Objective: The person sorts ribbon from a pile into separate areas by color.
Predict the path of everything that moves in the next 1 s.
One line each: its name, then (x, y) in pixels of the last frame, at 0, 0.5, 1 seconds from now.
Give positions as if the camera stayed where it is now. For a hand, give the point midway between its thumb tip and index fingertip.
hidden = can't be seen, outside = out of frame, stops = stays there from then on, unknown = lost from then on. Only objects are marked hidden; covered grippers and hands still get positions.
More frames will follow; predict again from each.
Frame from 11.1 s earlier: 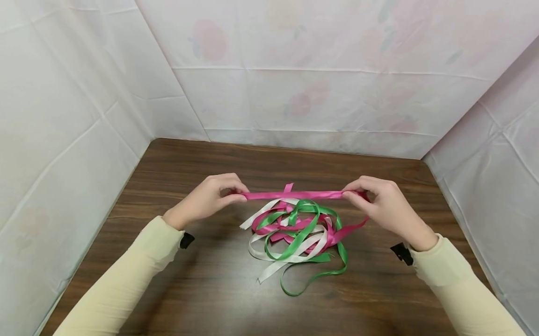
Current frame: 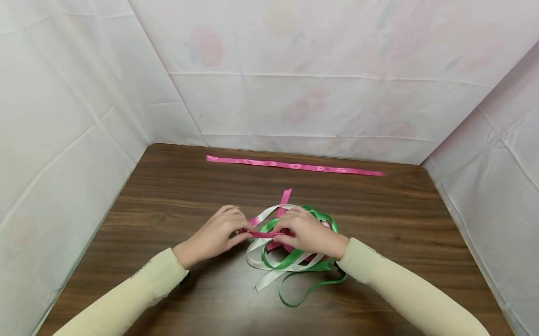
pink satin ribbon: (264, 234) (267, 225) (274, 222)
left hand: (245, 238) (236, 231) (233, 223)
right hand: (266, 242) (279, 232) (288, 231)

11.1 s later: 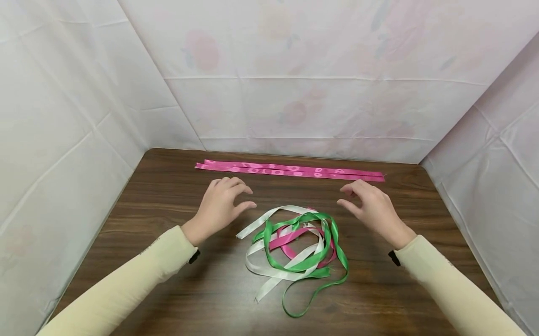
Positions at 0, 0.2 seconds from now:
left hand: (245, 201) (252, 210)

